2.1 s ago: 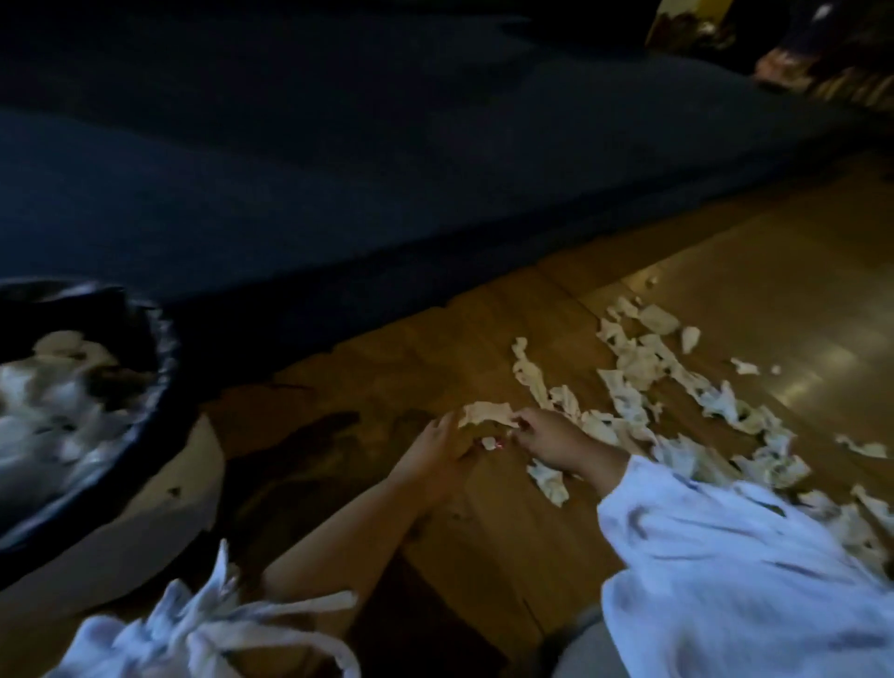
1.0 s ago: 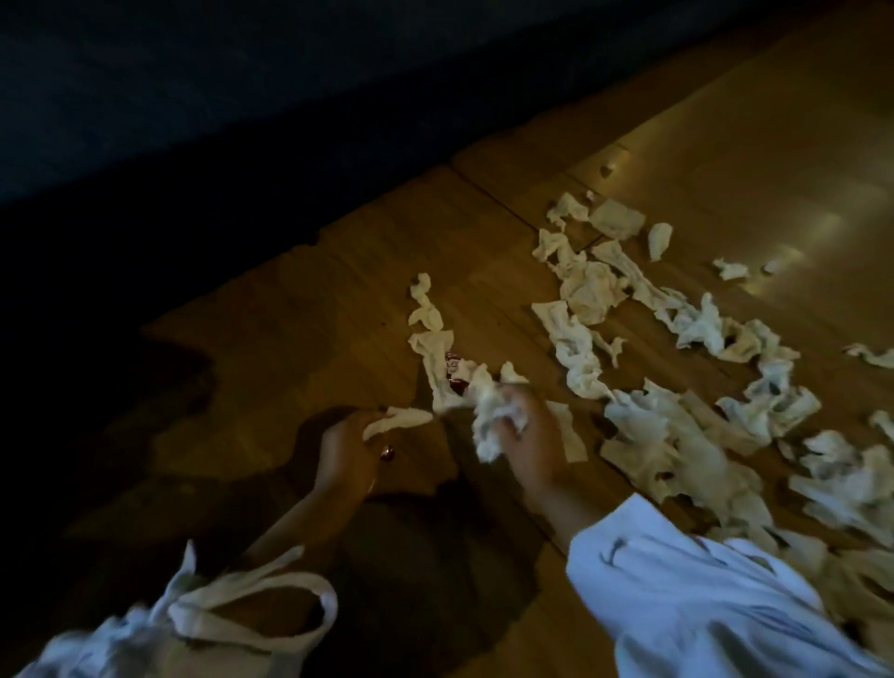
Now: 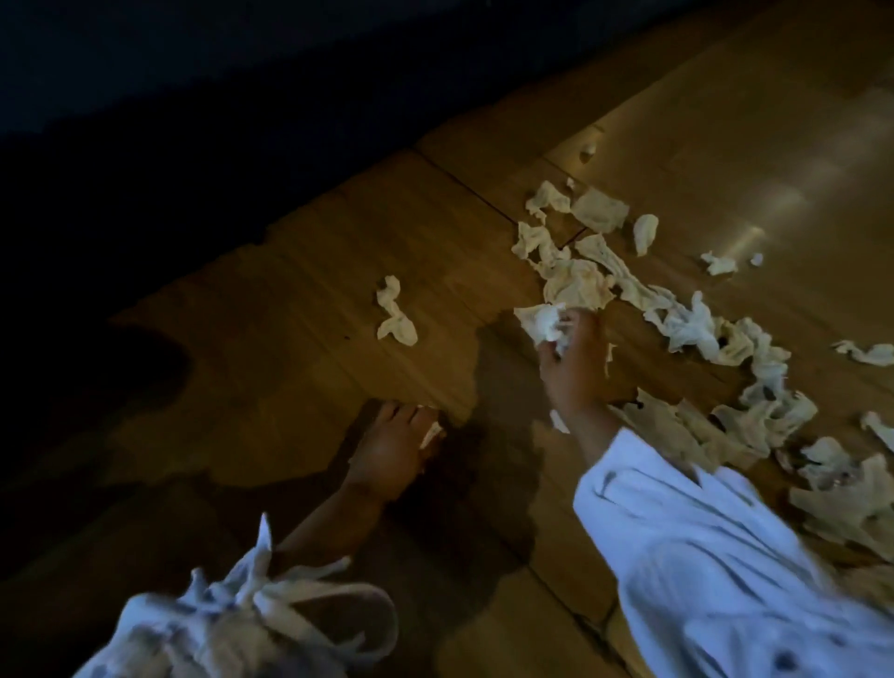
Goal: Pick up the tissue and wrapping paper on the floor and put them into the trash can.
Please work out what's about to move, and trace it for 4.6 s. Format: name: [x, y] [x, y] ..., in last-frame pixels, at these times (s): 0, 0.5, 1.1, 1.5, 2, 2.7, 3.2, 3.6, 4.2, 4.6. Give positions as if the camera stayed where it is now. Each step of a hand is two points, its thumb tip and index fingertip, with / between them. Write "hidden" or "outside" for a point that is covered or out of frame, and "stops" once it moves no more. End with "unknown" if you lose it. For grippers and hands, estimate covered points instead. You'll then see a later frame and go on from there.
twisted white tissue bunch: [430, 435] [408, 340] [239, 553] hidden hidden hidden hidden hidden hidden hidden
crumpled white tissue bunch: [546, 328] [473, 412] [319, 459] outside hidden hidden hidden hidden hidden hidden
left hand: [437, 432]/[432, 402] [406, 353]/[408, 326] [253, 457]/[266, 442] unknown
right hand: [544, 339]/[564, 309] [483, 430]/[488, 422] [308, 430]/[310, 406] outside unknown

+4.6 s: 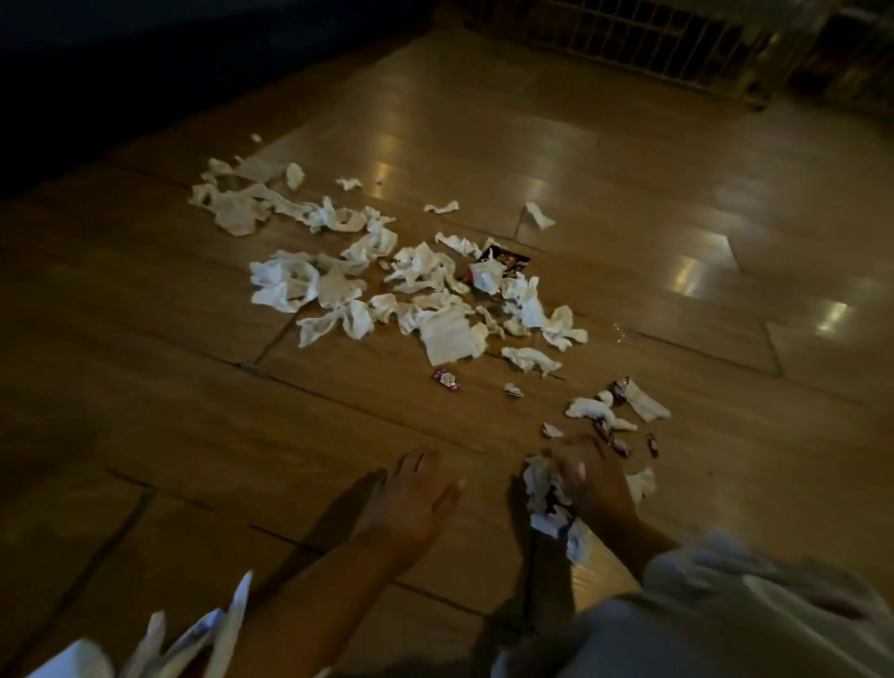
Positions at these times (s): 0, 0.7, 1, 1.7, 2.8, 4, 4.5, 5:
wad of tissues and candy wrappers: [550, 496] [585, 447] [569, 508] [612, 404] [540, 421] hidden hidden hidden
small candy wrapper with tissue scraps: [446, 377] [446, 377] [465, 381] [528, 446] hidden hidden hidden hidden
left hand: [463, 477]/[444, 446] [480, 397]/[460, 363] [527, 401]/[490, 381] [533, 436]/[546, 434] [447, 451]/[438, 452] unknown
right hand: [557, 453]/[564, 434] [590, 440]/[580, 434] [544, 530]/[548, 479] [616, 381]/[620, 373] [540, 444]/[545, 425] unknown

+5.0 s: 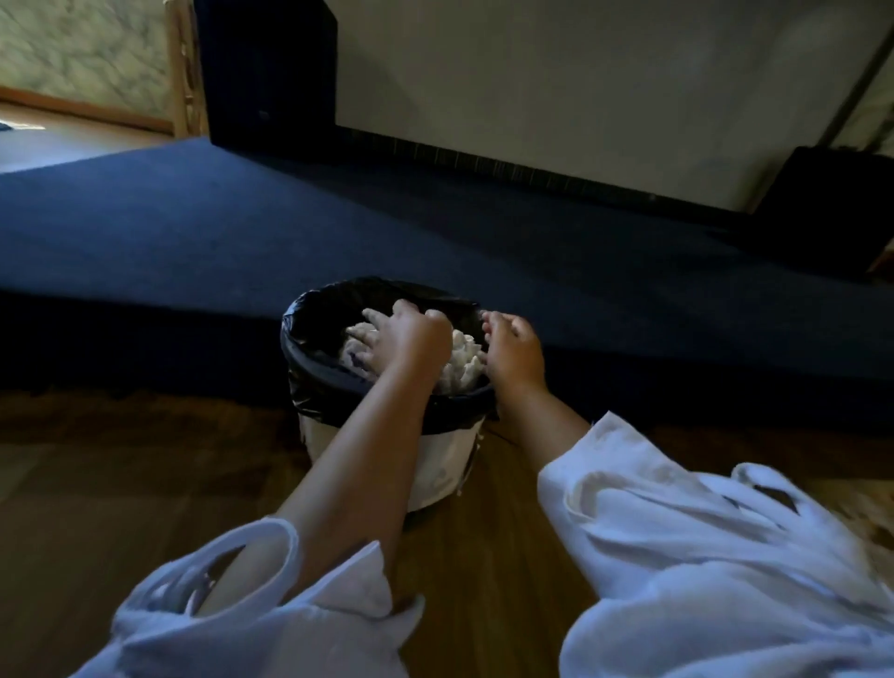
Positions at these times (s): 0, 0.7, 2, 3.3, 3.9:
left hand: [423, 317]/[407, 311] outside outside outside outside
right hand: [492, 315]/[483, 319] outside unknown

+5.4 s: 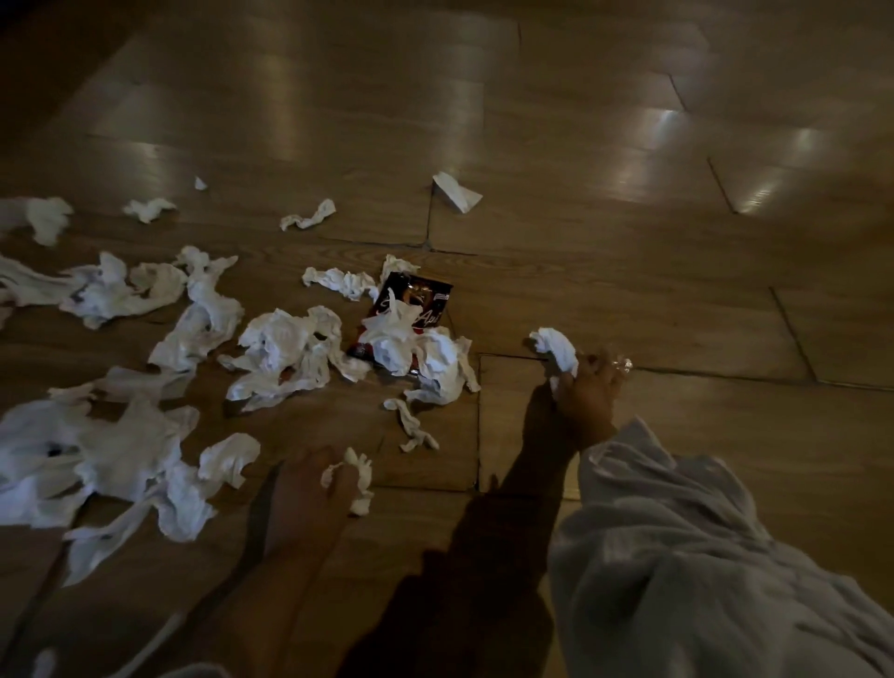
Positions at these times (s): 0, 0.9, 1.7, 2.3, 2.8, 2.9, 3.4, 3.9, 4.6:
flat white tissue sheet with scraps: [352, 479] [219, 463] [302, 443] outside hidden hidden hidden hidden hidden
small wad of tissues and wrapper: [557, 352] [501, 389] [465, 367] hidden hidden hidden hidden hidden hidden
left hand: [345, 461]/[345, 458] [253, 473]/[209, 442] [266, 392]/[273, 421] outside unknown
right hand: [569, 370]/[583, 353] [484, 407]/[501, 389] [450, 344]/[448, 376] outside unknown

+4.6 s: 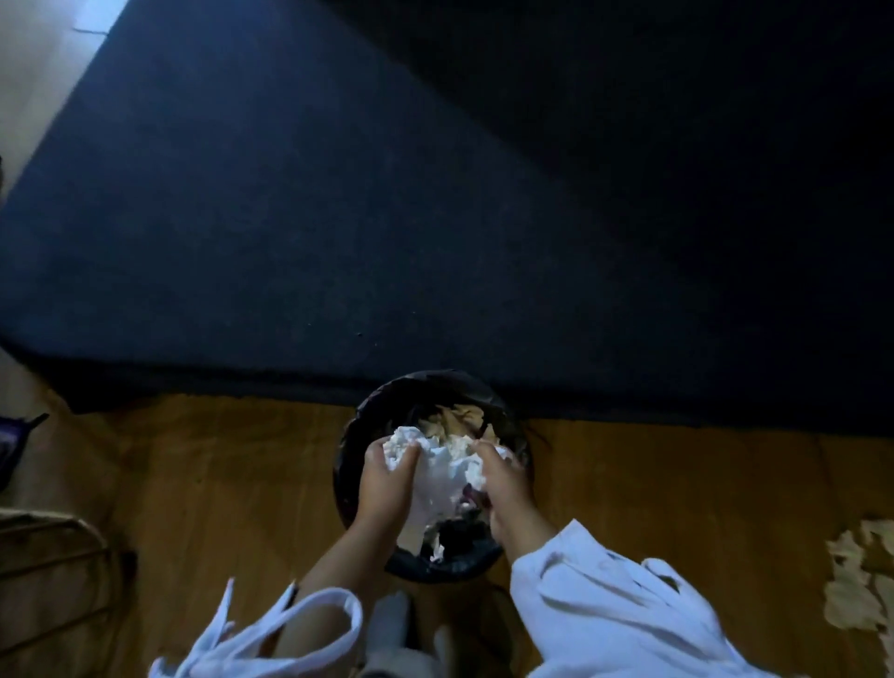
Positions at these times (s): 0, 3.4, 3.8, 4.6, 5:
left hand: [415, 440]/[398, 433] outside outside outside outside
right hand: [467, 446]/[467, 446] outside outside outside outside

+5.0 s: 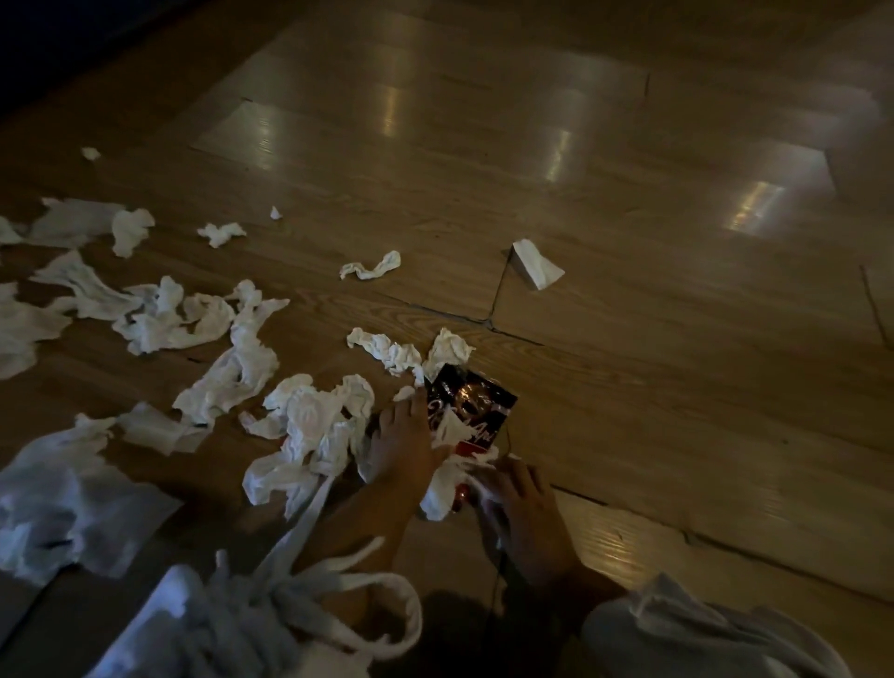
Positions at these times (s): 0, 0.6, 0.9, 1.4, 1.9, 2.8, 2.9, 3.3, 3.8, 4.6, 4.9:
black and red wrapper with tissues: [465, 424] [354, 407] [288, 409] [354, 438] [368, 454] [92, 209] outside hidden hidden hidden hidden
large white tissue clump: [73, 503] [73, 503] [73, 503] [88, 513] [188, 492] hidden hidden hidden hidden hidden hidden
left hand: [453, 438]/[414, 380] [321, 399]/[332, 396] [218, 409]/[227, 417] [153, 469]/[116, 441] [199, 504]/[188, 465] unknown
right hand: [479, 508]/[472, 470] [306, 387]/[337, 354] [272, 380]/[276, 360] [263, 514]/[267, 418] [326, 478]/[315, 443] outside unknown

